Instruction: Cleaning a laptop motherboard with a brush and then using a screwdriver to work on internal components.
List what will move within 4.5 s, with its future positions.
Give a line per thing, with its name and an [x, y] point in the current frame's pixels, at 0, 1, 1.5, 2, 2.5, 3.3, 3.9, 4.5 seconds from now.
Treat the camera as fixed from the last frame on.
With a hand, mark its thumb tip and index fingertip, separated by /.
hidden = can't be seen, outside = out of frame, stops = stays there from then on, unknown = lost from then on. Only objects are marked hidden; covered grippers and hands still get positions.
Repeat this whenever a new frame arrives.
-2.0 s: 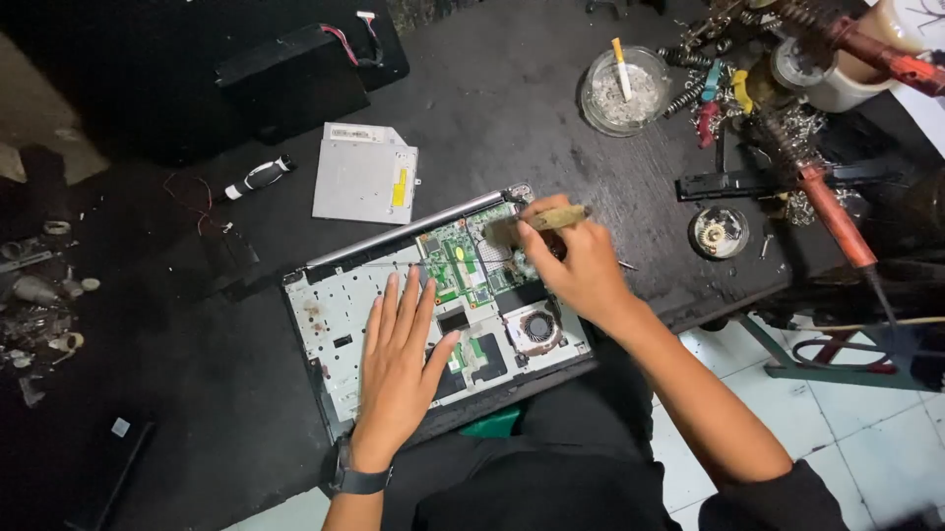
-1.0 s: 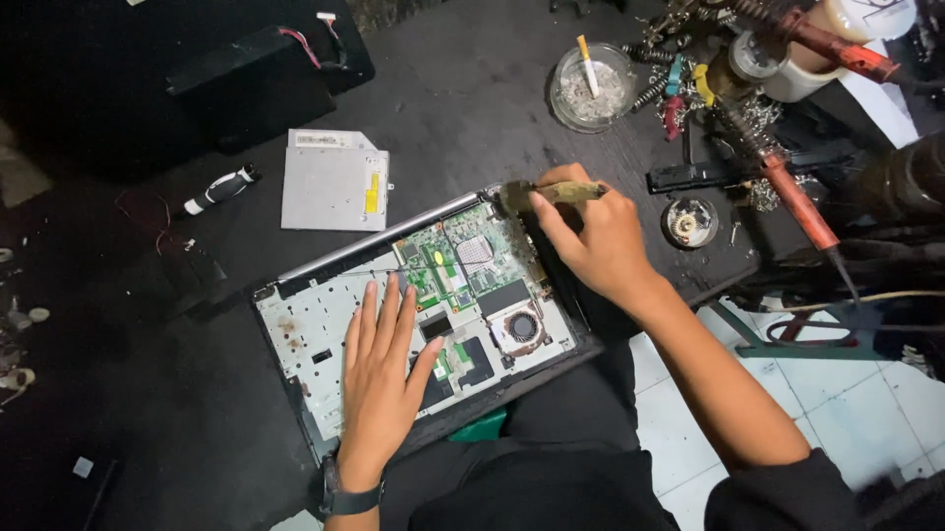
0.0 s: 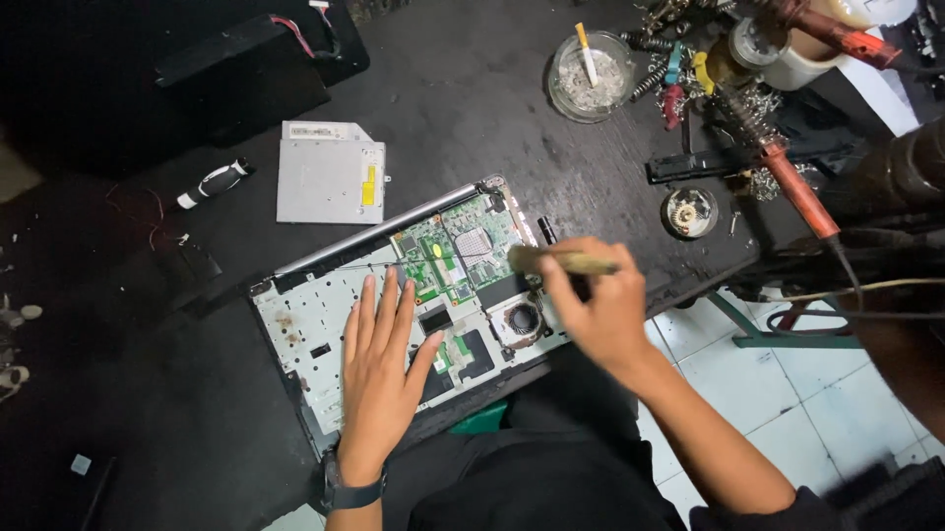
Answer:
wooden-handled brush: [561, 263] [437, 288] [437, 299] [451, 206] [440, 223] [438, 216] [443, 216] [442, 225]
left hand: [440, 340]/[414, 281] [426, 336]/[388, 278] [427, 336]/[390, 278] [404, 309]/[403, 274] [406, 277]/[384, 253] stops
right hand: [550, 262]/[545, 258] [425, 302]/[438, 301] [425, 310]/[432, 318] [443, 208]/[434, 205] [424, 226]/[424, 224] [425, 220]/[422, 222] [427, 222]/[426, 223] [428, 230]/[426, 230]

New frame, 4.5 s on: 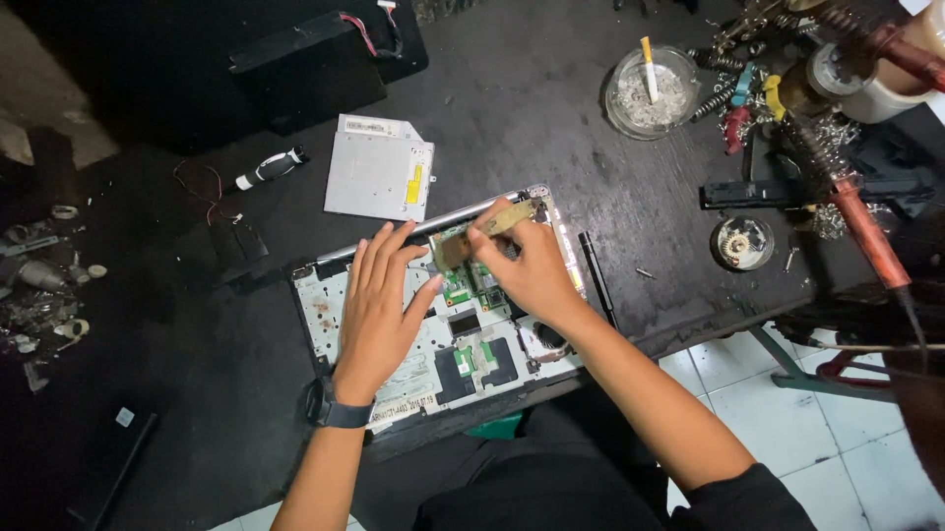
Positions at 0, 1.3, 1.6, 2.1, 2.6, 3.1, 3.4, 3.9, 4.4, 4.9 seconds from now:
wooden-handled brush: [484, 232] [505, 208] [504, 211] [490, 221] [494, 226] [504, 217] [508, 214] [490, 220] [487, 222] [488, 230]
left hand: [443, 281]/[429, 255] [442, 280]/[437, 252] [442, 280]/[440, 250] [442, 281]/[423, 255] [441, 281]/[432, 256] [440, 283]/[439, 251] [442, 282]/[437, 251] [453, 291]/[424, 241] [467, 298]/[431, 254] [466, 296]/[431, 257]
right hand: [470, 235]/[468, 235] [497, 207]/[488, 205] [493, 209]/[486, 207] [471, 223]/[471, 220] [483, 223]/[476, 228] [500, 214]/[492, 218] [501, 210]/[493, 215] [474, 221]/[470, 223] [470, 228]/[466, 223] [472, 231]/[471, 231]

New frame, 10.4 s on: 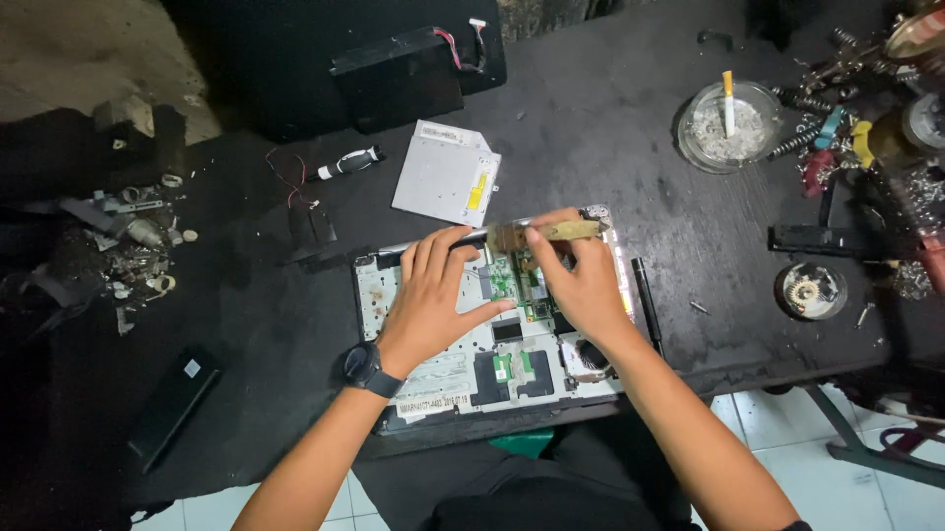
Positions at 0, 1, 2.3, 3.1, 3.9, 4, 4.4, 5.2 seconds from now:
right hand: [529, 236]/[525, 232] [527, 247]/[521, 246] [530, 239]/[524, 236] [552, 226]/[544, 231] [533, 239]/[525, 242] [549, 226]/[537, 229] [543, 231]/[535, 235] [536, 236]/[530, 236]

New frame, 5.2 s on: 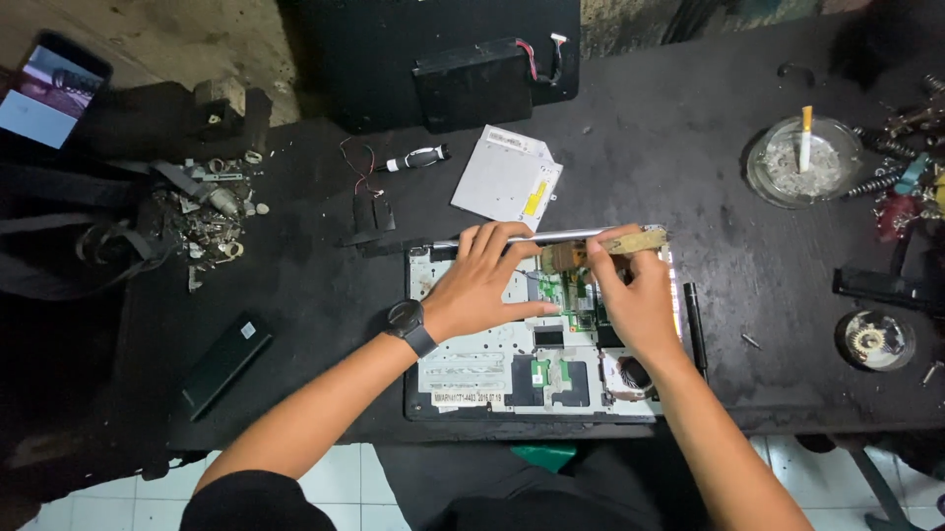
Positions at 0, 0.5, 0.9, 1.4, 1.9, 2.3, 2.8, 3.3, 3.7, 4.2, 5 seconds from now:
wooden-handled brush: [602, 249] [599, 249] [598, 259] [608, 253] [608, 252] [601, 258] [644, 252] [795, 304] [774, 332] [749, 325] [787, 362]
left hand: [552, 307]/[536, 258] [551, 306]/[533, 259] [551, 307]/[529, 262] [551, 307]/[530, 261] [552, 308]/[529, 262] [550, 307]/[531, 262] [552, 313]/[535, 260] [555, 322]/[541, 267] [553, 320]/[542, 266] [553, 317]/[547, 265] [512, 276]/[526, 243]
right hand: [593, 245]/[586, 245] [586, 245]/[579, 244] [586, 256]/[578, 255] [598, 247]/[590, 251] [601, 244]/[592, 250] [586, 253]/[584, 255] [640, 239]/[628, 247] [808, 287]/[778, 294] [764, 310]/[751, 333] [724, 316]/[752, 328] [814, 341]/[779, 315]

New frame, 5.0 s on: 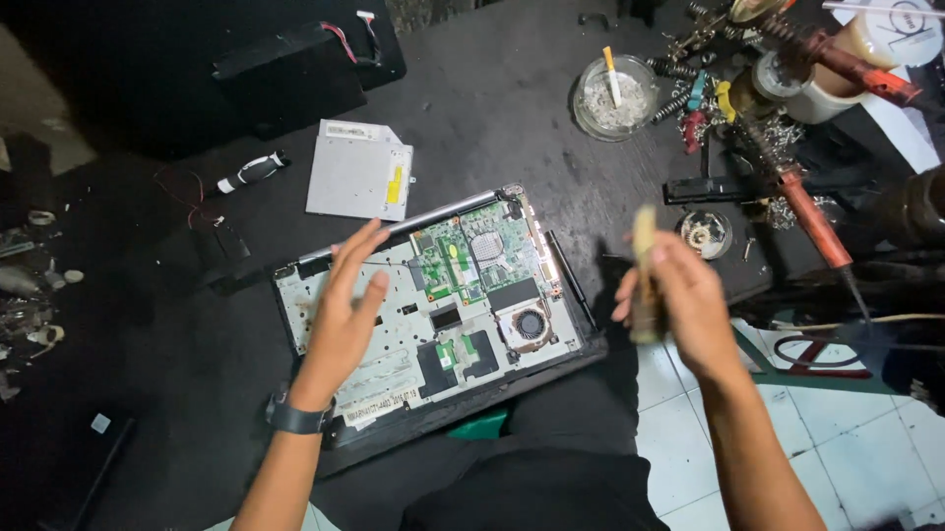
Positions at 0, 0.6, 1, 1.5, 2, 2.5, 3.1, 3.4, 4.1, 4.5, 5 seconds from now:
wooden-handled brush: [644, 276] [595, 349] [605, 334] [596, 336] [596, 340] [614, 327] [628, 340] [624, 339] [644, 300] [605, 222] [581, 212]
black laptop speaker assembly with red wires: [224, 254] [224, 254] [224, 254] [224, 254] [224, 254] [224, 254] hidden hidden [227, 252] [196, 254] [186, 258]
left hand: [384, 270]/[392, 233] [387, 341]/[395, 317] [411, 367]/[396, 314] [408, 369]/[393, 316] [398, 366]/[394, 317] [353, 337]/[361, 301] [293, 159]/[294, 139] [254, 166]/[254, 152] [250, 258]/[210, 258] [228, 258]/[194, 245] [185, 257]/[142, 253]
right hand: [658, 251]/[630, 238] [595, 334]/[568, 328] [603, 324]/[584, 310] [594, 326]/[576, 316] [594, 328]/[577, 319] [614, 313]/[599, 305] [627, 323]/[613, 316] [622, 323]/[608, 316] [640, 296]/[629, 275] [598, 230]/[591, 203] [586, 223]/[578, 198]

